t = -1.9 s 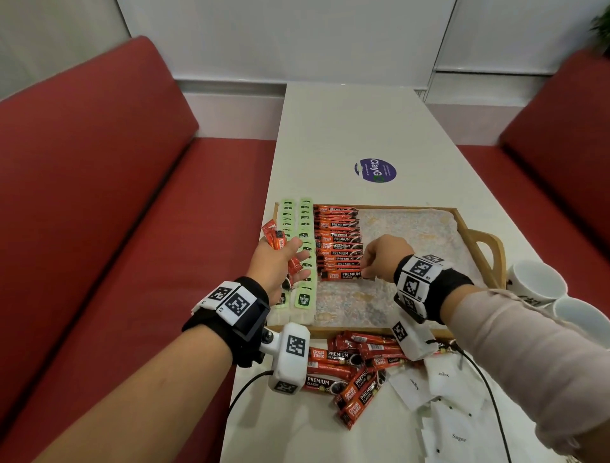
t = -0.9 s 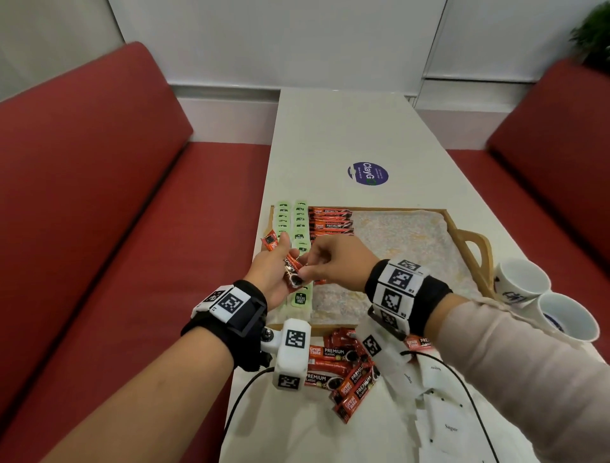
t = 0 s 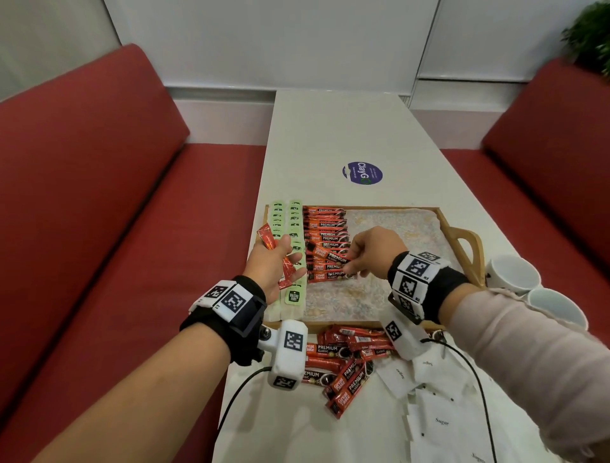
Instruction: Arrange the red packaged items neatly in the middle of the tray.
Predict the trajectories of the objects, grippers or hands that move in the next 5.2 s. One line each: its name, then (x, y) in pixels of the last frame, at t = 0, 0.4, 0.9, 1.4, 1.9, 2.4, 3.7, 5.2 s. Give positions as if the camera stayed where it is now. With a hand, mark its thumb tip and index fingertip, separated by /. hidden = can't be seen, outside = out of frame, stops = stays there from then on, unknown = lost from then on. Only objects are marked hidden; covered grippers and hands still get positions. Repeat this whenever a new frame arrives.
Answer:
red coffee sachet: (330, 255) (332, 278) (328, 279) (329, 279) hidden hidden hidden hidden
red coffee sachet: hidden hidden hidden hidden hidden (305, 263) (332, 276) hidden
left hand: (288, 235)/(289, 232) (288, 236)/(288, 236) (289, 239)/(287, 238) (284, 238)/(292, 244) (293, 237)/(306, 248) (298, 231)/(299, 235) (318, 271)/(308, 260) (305, 243)/(307, 248)
right hand: (343, 271)/(351, 263) (359, 276)/(356, 273) (350, 274)/(352, 270) (313, 263)/(322, 258) (295, 281)/(293, 272) (317, 272)/(301, 270) (345, 273)/(346, 271) (297, 279)/(312, 261)

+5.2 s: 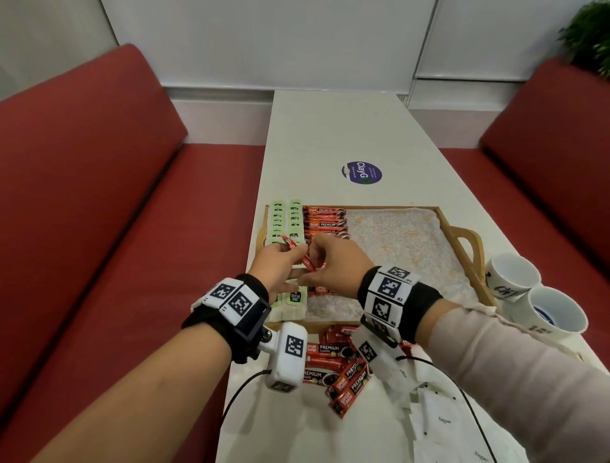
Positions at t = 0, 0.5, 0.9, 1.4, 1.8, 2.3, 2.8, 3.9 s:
red coffee sachet: (300, 255) (308, 260) (327, 280) (334, 295) (333, 295) (334, 295) (330, 305) (330, 305)
bunch of red coffee sachets: (324, 363) (324, 363) (324, 363) (324, 363) (324, 363) (324, 363) (324, 363) (304, 371)
left hand: (306, 244)/(309, 249) (296, 245)/(293, 248) (313, 273)/(312, 274) (317, 287)/(316, 284) (313, 287)/(310, 284) (322, 292)/(311, 279) (308, 328)/(309, 321) (295, 376)/(292, 356)
right hand: (298, 279)/(314, 262) (320, 271)/(318, 261) (341, 284)/(342, 280) (349, 296)/(350, 290) (348, 298)/(351, 288) (347, 293)/(356, 281) (329, 335)/(333, 324) (316, 380)/(313, 359)

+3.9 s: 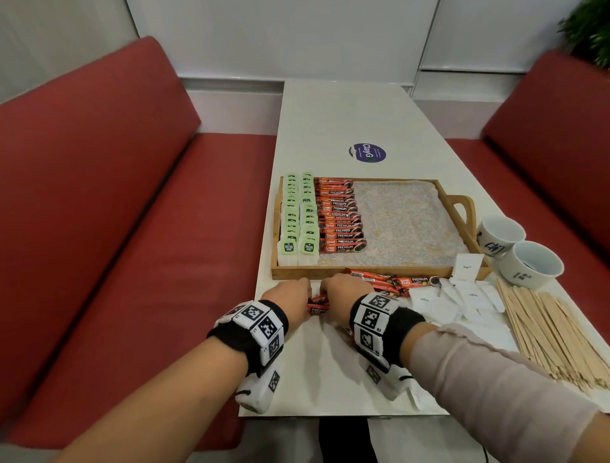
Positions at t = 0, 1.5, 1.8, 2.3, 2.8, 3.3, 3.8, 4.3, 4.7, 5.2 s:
bunch of red coffee sachets: (317, 304) (311, 234) (308, 231) (291, 210) (302, 202) (297, 205) (298, 205) (300, 216) (302, 217) (283, 207)
red coffee sachet: hidden hidden hidden (327, 215) (330, 220) (335, 235) (332, 252) (330, 251) (334, 247) hidden
left hand: (309, 310)/(306, 295) (321, 219)/(331, 224) (309, 215)/(326, 226) (302, 198)/(308, 198) (317, 218)/(310, 213) (312, 215)/(305, 215) (314, 213)/(306, 214) (310, 215)/(312, 214) (312, 215)/(316, 211) (305, 206)/(306, 201)
right hand: (328, 312)/(325, 298) (308, 241)/(309, 238) (313, 232)/(310, 240) (328, 221)/(334, 222) (329, 232)/(335, 219) (346, 240)/(342, 237) (345, 251)/(349, 246) (341, 251)/(339, 240) (319, 223)/(325, 221) (322, 230)/(317, 222)

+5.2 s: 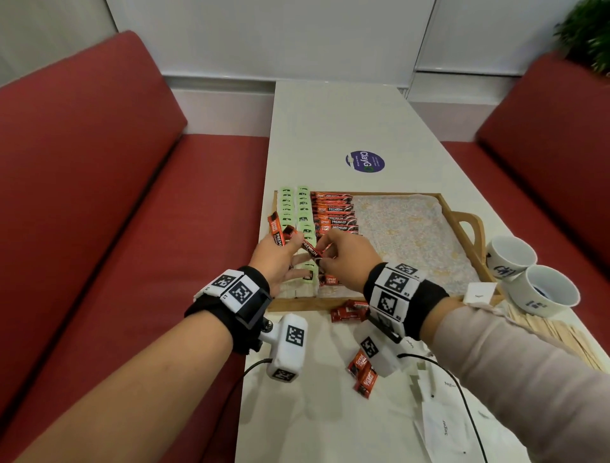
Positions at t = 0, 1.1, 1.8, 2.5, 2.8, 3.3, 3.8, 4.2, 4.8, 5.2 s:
red coffee sachet: (306, 245) (338, 282) (339, 288) hidden hidden hidden hidden hidden hidden hidden
red coffee sachet: hidden (288, 240) (302, 246) (344, 287) (343, 291) (346, 291) stops
bunch of red coffee sachets: (350, 311) (350, 311) (350, 311) (350, 311) (350, 311) (350, 311) (350, 311) (378, 317) (372, 316) (369, 323)
left hand: (303, 233)/(304, 226) (309, 246)/(305, 249) (304, 233)/(312, 237) (307, 264)/(320, 254) (323, 279)/(330, 274) (331, 285)/(333, 283) (341, 295)/(342, 285) (353, 317)/(354, 300) (374, 334)/(358, 316) (360, 332)/(357, 320)
right hand: (322, 259)/(317, 250) (357, 280)/(355, 277) (335, 268)/(346, 262) (369, 273)/(361, 274) (366, 286)/(360, 283) (360, 284)/(360, 279) (408, 286)/(391, 281) (394, 324)/(387, 299) (387, 322)/(381, 302) (382, 325)/(372, 305)

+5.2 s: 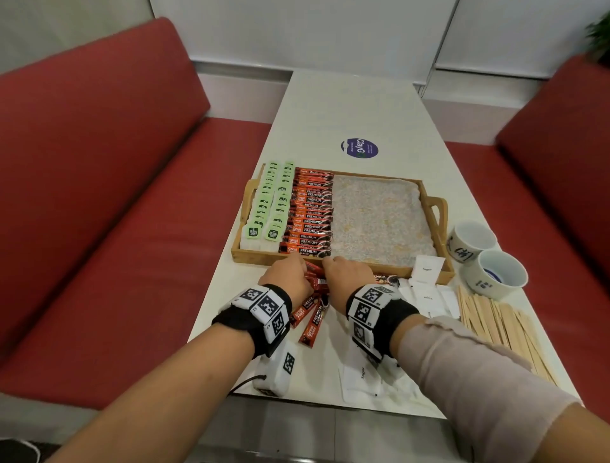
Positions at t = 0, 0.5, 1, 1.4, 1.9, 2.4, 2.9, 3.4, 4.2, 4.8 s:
bunch of red coffee sachets: (316, 278) (315, 277) (314, 244) (302, 247) (285, 238) (275, 232) (260, 196) (263, 171) (269, 167) (274, 179)
red coffee sachet: hidden hidden hidden hidden (315, 242) (302, 228) (277, 197) (294, 161) (310, 182) hidden
left hand: (308, 285)/(305, 273) (304, 287)/(302, 272) (317, 244)/(304, 244) (297, 225)/(306, 230) (306, 236)/(303, 240) (296, 244)/(279, 240) (282, 203)/(276, 201) (283, 167)/(279, 167) (287, 157)/(284, 161) (273, 155)/(287, 164)
right hand: (329, 282)/(325, 265) (326, 276)/(326, 266) (311, 258)/(314, 250) (296, 245)/(303, 233) (312, 227)/(309, 234) (294, 226)/(294, 226) (277, 220)/(287, 210) (306, 173)/(304, 172) (320, 179)/(320, 179) (284, 172)/(277, 163)

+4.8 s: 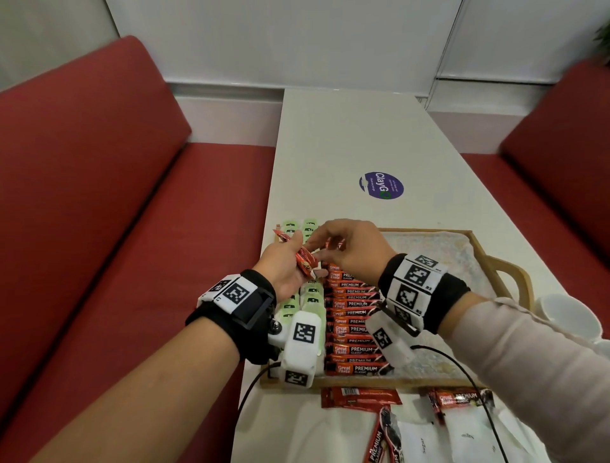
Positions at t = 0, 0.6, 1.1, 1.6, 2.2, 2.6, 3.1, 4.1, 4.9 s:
bunch of red coffee sachets: (298, 254) (312, 269) hidden hidden hidden hidden hidden hidden hidden
red coffee sachet: hidden (318, 239) (340, 227) (342, 247) hidden hidden hidden hidden hidden
red coffee sachet: hidden hidden (306, 256) (305, 253) (310, 246) (315, 246) (344, 245) (350, 257) hidden
left hand: (299, 230)/(315, 236) (316, 230)/(330, 235) (311, 223)/(321, 225) (301, 215)/(318, 214) (309, 214)/(320, 210) (317, 215)/(323, 211) (332, 231)/(332, 227) (329, 263)/(334, 262) (390, 352)/(391, 351)
right hand: (318, 257)/(309, 245) (343, 253)/(332, 235) (357, 238)/(355, 234) (363, 257)/(358, 254) (322, 244)/(331, 250) (329, 249)/(332, 245) (360, 251)/(357, 247) (364, 262)/(373, 256) (455, 355)/(454, 359)

